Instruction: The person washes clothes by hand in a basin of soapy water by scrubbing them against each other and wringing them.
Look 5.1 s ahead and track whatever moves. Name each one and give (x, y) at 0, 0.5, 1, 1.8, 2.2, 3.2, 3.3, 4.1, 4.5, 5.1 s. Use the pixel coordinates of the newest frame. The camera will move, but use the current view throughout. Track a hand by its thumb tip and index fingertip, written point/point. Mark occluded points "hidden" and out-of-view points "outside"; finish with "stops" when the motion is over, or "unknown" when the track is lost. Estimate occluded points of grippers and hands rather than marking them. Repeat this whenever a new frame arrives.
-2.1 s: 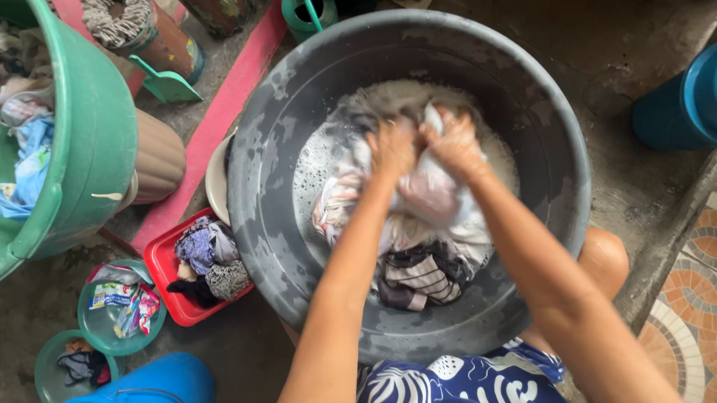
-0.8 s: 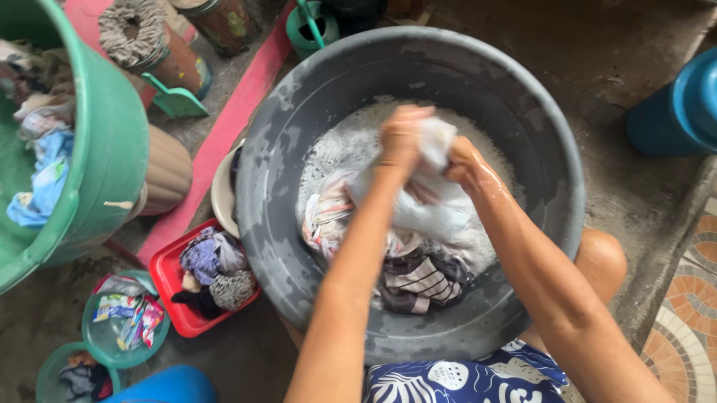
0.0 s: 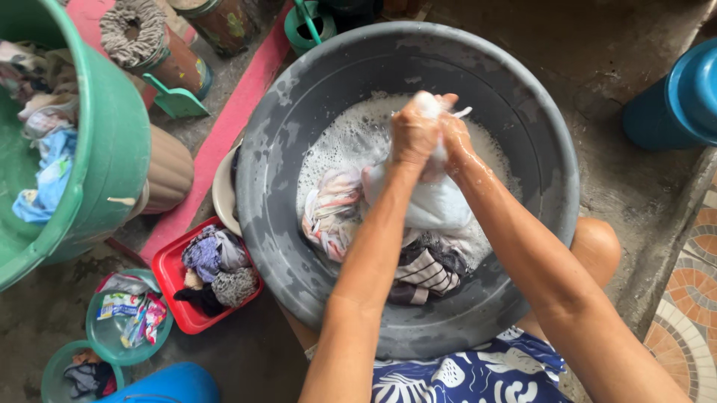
pale blue and pink garment: (428, 185) (424, 132) (434, 91) (436, 141) (413, 126) (369, 122) (378, 126) (389, 151) (385, 144) (372, 150)
left hand: (450, 98)/(440, 104) (445, 100)/(419, 63) (368, 133)/(371, 120) (445, 122)/(435, 120) (390, 127)/(378, 120) (325, 169)/(329, 140) (326, 167)/(345, 146) (415, 180)/(400, 170) (379, 156)/(373, 142) (380, 161)/(361, 141)
right hand: (439, 110)/(434, 121) (428, 39)/(423, 59) outside (441, 133)/(431, 136) (435, 142)/(449, 114) (403, 118)/(402, 106) (391, 120)/(391, 111) (403, 127)/(373, 144) (398, 132)/(383, 135) (360, 167)/(364, 159)

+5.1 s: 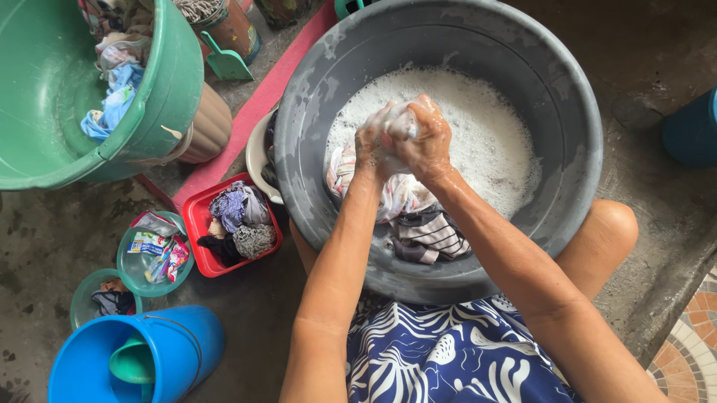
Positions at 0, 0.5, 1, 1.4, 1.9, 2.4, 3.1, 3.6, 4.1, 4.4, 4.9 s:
pale blue and pink garment: (399, 129) (388, 147) (392, 151) (66, 62) (77, 96) stops
white garment with coral patches: (387, 190) (387, 190) (387, 190) (387, 190) (427, 174) (437, 164) (445, 146) (440, 136) (444, 104) (420, 143) (437, 138)
left hand: (407, 127)/(392, 108) (390, 133)/(396, 128) (370, 130)/(377, 135) (216, 72)/(251, 54) (454, 159)/(444, 153) (468, 124)/(459, 130) (452, 170)/(447, 149) (420, 133)/(410, 157) (388, 110)/(389, 98) (493, 138)/(484, 128) (475, 106)/(474, 124)
right hand: (389, 124)/(393, 117) (381, 144)/(387, 146) (396, 109)/(379, 122) (347, 133)/(347, 110) (435, 131)/(427, 139) (450, 130)/(445, 132) (470, 133)/(449, 136) (469, 104)/(449, 102) (520, 57)/(474, 57) (465, 96)/(443, 99) (475, 102)/(459, 95)

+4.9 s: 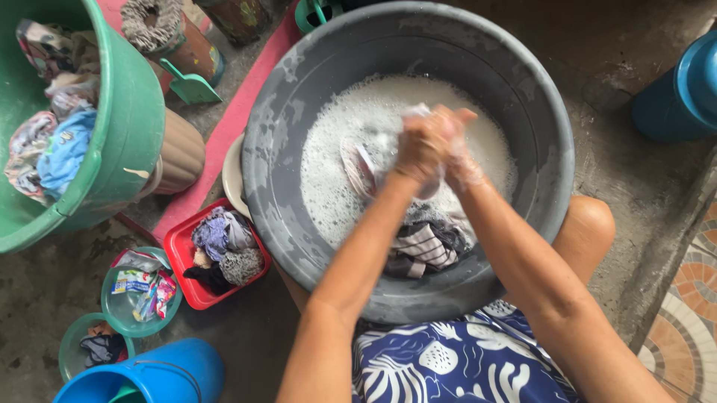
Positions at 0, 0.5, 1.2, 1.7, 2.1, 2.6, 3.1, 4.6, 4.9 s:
white garment with coral patches: (409, 151) (409, 130) (348, 126) (386, 130) (419, 139) (405, 133) (383, 131) (400, 141) (420, 155)
left hand: (444, 114)/(445, 131) (390, 186)/(388, 181) (298, 30)/(287, 17) (322, 102)/(328, 98) (434, 117)/(441, 118) (405, 113)/(403, 100) (340, 72)/(346, 64) (409, 114)/(405, 99) (434, 110)/(434, 112)
right hand: (444, 109)/(429, 102) (395, 174)/(384, 146) (408, 103)/(386, 113) (471, 84)/(440, 89) (428, 114)/(412, 117) (425, 96)/(415, 105) (435, 103)/(417, 107) (463, 70)/(426, 88) (436, 113)/(413, 125)

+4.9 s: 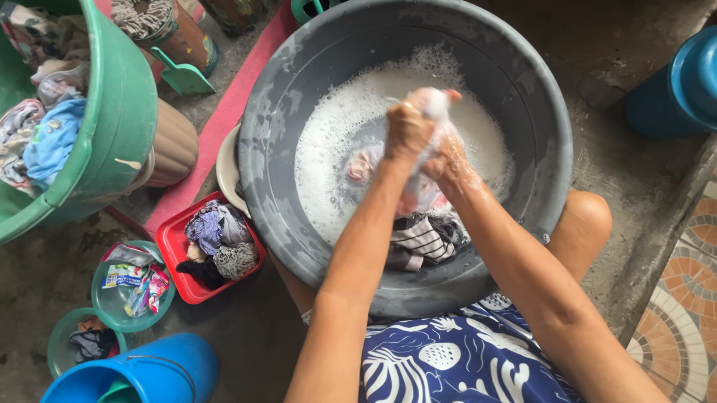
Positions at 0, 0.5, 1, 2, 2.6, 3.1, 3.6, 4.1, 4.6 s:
white garment with coral patches: (420, 151) (395, 149) (430, 156) (426, 155) (388, 142) (420, 153) (402, 121) (412, 114) (413, 138)
left hand: (433, 104)/(433, 107) (362, 119)/(358, 112) (431, 124)/(440, 113) (438, 103)/(439, 116) (354, 100)/(352, 96) (447, 106)/(443, 106) (423, 20)/(411, 17) (346, 129)/(351, 109) (446, 119)/(433, 104)
right hand: (434, 107)/(411, 120) (434, 116)/(420, 131) (439, 122)/(421, 133) (439, 119)/(419, 130) (425, 155)/(418, 152) (429, 113)/(417, 120) (411, 172)/(406, 162) (482, 60)/(443, 61) (425, 116)/(409, 131)

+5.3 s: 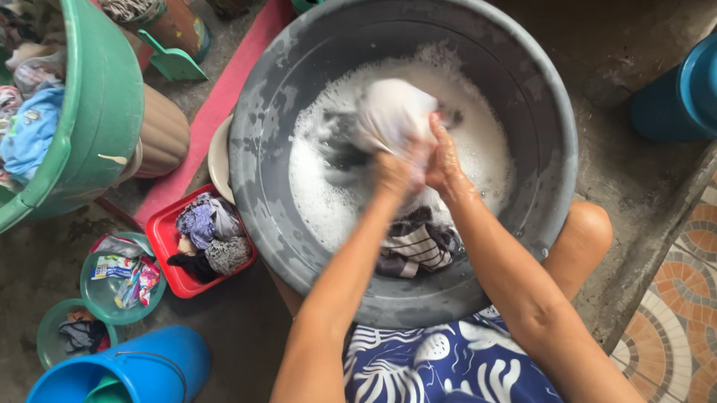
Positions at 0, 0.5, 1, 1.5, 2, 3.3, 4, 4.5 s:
white garment with coral patches: (398, 121) (440, 126) (408, 143) (413, 133) (421, 152) (432, 138) (389, 127) (432, 152)
left hand: (422, 147)/(406, 153) (461, 141)/(445, 131) (367, 153)/(338, 128) (320, 123)/(327, 113) (453, 120)/(451, 120) (466, 111)/(463, 104) (357, 85)/(366, 86) (469, 99)/(458, 106)
right hand: (440, 119)/(417, 125) (431, 131)/(419, 131) (469, 97)/(433, 97) (580, 71)/(488, 65) (440, 117)/(416, 127) (437, 106)/(428, 107) (431, 159)/(419, 142) (446, 99)/(429, 102)

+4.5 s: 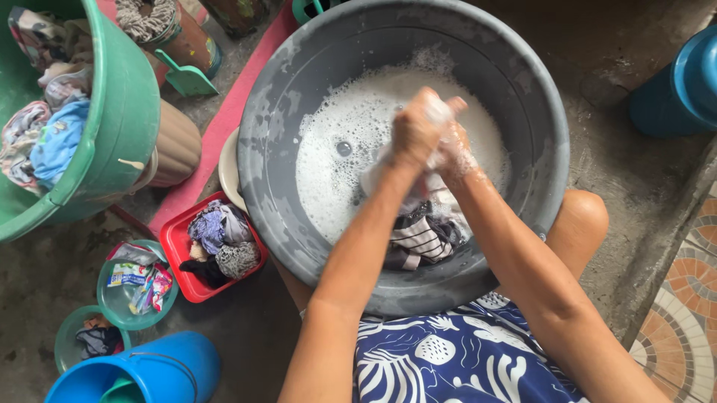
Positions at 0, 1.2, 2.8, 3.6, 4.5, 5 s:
white garment with coral patches: (426, 151) (439, 163) (426, 148) (391, 148) (407, 150) (388, 174)
left hand: (454, 98)/(446, 105) (420, 169)/(424, 131) (434, 156)/(422, 142) (362, 128)/(347, 121) (393, 152)/(394, 136) (436, 159)/(421, 133)
right hand: (437, 103)/(423, 107) (440, 125)/(430, 127) (429, 123)/(412, 149) (404, 131)/(382, 140) (418, 117)/(397, 124) (408, 116)/(392, 129)

